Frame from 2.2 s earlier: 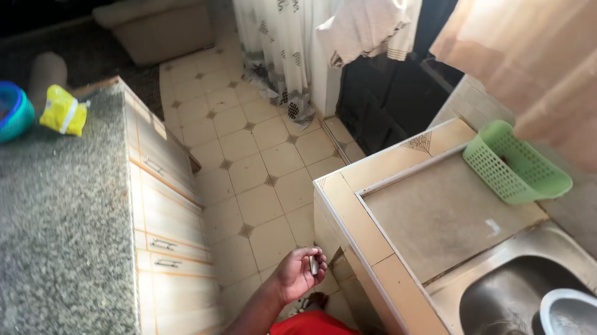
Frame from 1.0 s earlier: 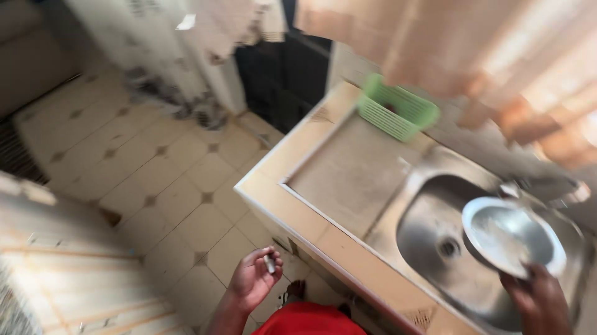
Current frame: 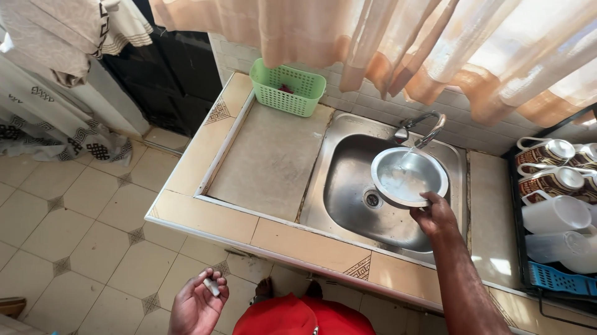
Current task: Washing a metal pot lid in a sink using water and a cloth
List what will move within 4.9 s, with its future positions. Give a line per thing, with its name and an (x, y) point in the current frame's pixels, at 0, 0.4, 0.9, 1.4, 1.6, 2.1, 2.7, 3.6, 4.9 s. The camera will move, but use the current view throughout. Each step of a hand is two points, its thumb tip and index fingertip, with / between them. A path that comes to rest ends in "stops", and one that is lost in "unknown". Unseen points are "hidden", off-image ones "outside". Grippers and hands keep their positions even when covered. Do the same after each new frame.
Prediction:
small metal pot: (409, 177) (412, 180) (413, 181) (413, 181) (412, 181) (410, 182) (406, 181) (403, 182) (397, 185)
small whitish stick-shaped piece: (212, 287) (212, 282) (219, 274) stops
left hand: (203, 275)/(208, 272) (205, 269)/(211, 268) (212, 261)/(217, 259) stops

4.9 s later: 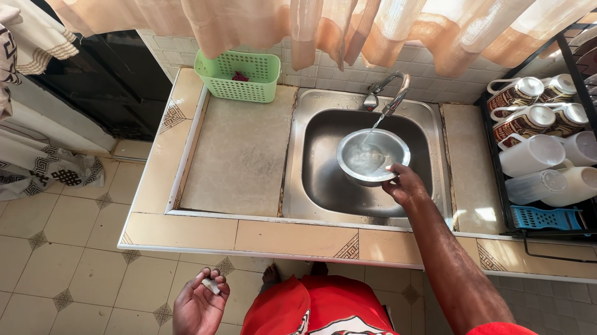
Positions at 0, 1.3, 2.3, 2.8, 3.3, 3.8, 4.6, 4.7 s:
small metal pot: (373, 156) (370, 153) (375, 152) (376, 182) (366, 186) (381, 194) (473, 183) (465, 169)
small whitish stick-shaped piece: (211, 286) (212, 286) (213, 288) (216, 281) (220, 276) (226, 272) (219, 274) (217, 276)
left hand: (200, 276)/(205, 273) (201, 275)/(206, 274) (203, 276)/(207, 275) (208, 270)/(211, 268) (211, 265)/(214, 263) (219, 260)/(221, 257) (210, 262)/(215, 261) (209, 264)/(214, 261)
right hand: (389, 170)/(391, 165) (386, 166)/(387, 162) (394, 172)/(394, 158) (402, 193)/(400, 160) (404, 197)/(396, 162) (424, 208)/(408, 170) (506, 192)/(497, 161) (498, 184)/(498, 152)

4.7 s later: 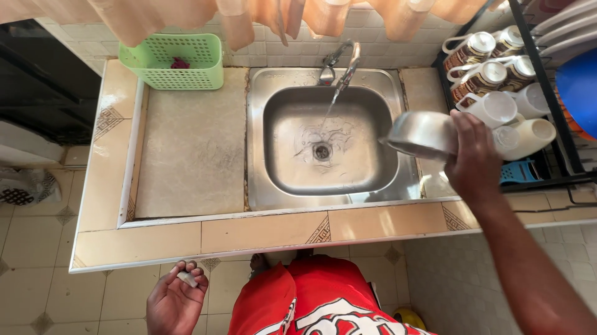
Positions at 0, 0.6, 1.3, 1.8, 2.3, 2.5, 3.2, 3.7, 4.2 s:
small metal pot: (424, 135) (342, 122) (341, 118) (341, 121) (341, 122) (340, 123) stops
small whitish stick-shaped piece: (188, 279) (180, 290) (181, 292) (180, 294) (181, 291) stops
left hand: (176, 268)/(182, 265) (166, 281)/(172, 277) (167, 283)/(171, 279) (167, 285)/(172, 281) (168, 284)/(173, 280) stops
right hand: (456, 146)/(454, 113) (359, 137)/(364, 131) (357, 130)/(358, 130) (358, 134)/(359, 133) stops

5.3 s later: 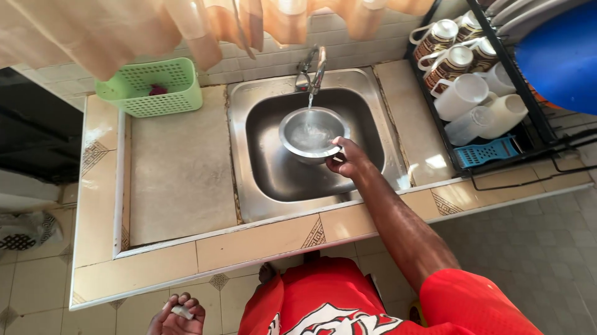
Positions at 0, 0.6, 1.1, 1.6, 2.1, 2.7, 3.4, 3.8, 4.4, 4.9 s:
small metal pot: (314, 134) (319, 133) (295, 133) (226, 113) (194, 106) (313, 131) (322, 133) (320, 133) (323, 135) (308, 125)
small whitish stick-shaped piece: (183, 312) (183, 312) (181, 320) outside outside (183, 323) (191, 319) stops
left hand: (170, 304)/(174, 300) (168, 305)/(173, 300) (166, 315)/(170, 309) outside outside (169, 319)/(173, 314) (176, 313)/(180, 308) stops
right hand: (333, 142)/(335, 142) (334, 146)/(333, 146) (313, 151)/(312, 140) (254, 131)/(257, 91) (235, 115)/(217, 94) (328, 147)/(338, 127) (335, 151)/(330, 144) (333, 148)/(329, 142) (334, 148)/(332, 143) (326, 146)/(320, 137)

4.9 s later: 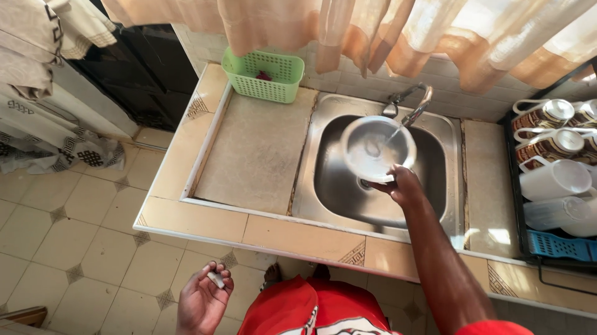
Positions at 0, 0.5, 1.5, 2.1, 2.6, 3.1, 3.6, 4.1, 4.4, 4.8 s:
small metal pot: (379, 149) (370, 150) (373, 139) (420, 169) (437, 182) (389, 176) (361, 151) (182, 255) outside outside
small whitish stick-shaped piece: (216, 279) (210, 285) (210, 287) (220, 268) (223, 259) (218, 277) outside outside outside outside
left hand: (207, 268)/(211, 266) (200, 276)/(204, 273) (199, 277)/(203, 274) (213, 257)/(218, 255) (217, 246)/(223, 245) (209, 267)/(214, 265) outside/(226, 332) outside outside outside
right hand: (390, 174)/(385, 163) (388, 154)/(376, 125) (397, 137)/(398, 121) (431, 175)/(417, 165) (447, 190)/(439, 174) (400, 181)/(391, 175) (381, 141)/(366, 142) (216, 238)/(197, 216) outside outside

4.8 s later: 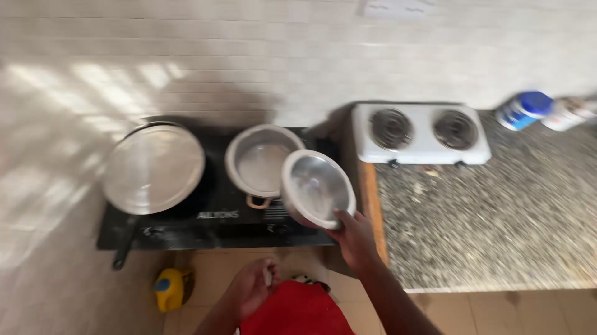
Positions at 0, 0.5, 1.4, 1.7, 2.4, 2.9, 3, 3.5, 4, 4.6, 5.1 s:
small metal pot: (317, 189) (270, 157) (277, 164) (277, 164) hidden hidden hidden hidden hidden hidden hidden
small whitish stick-shaped piece: (268, 275) (244, 294) (287, 254) (341, 238) outside outside outside outside hidden hidden hidden
left hand: (271, 259)/(273, 264) (239, 281)/(244, 281) (289, 240)/(293, 242) (348, 227)/(349, 228) outside outside outside outside outside outside outside
right hand: (337, 209)/(334, 204) (289, 166)/(297, 178) (424, 286)/(396, 259) (468, 324)/(462, 317) outside outside outside outside outside outside outside

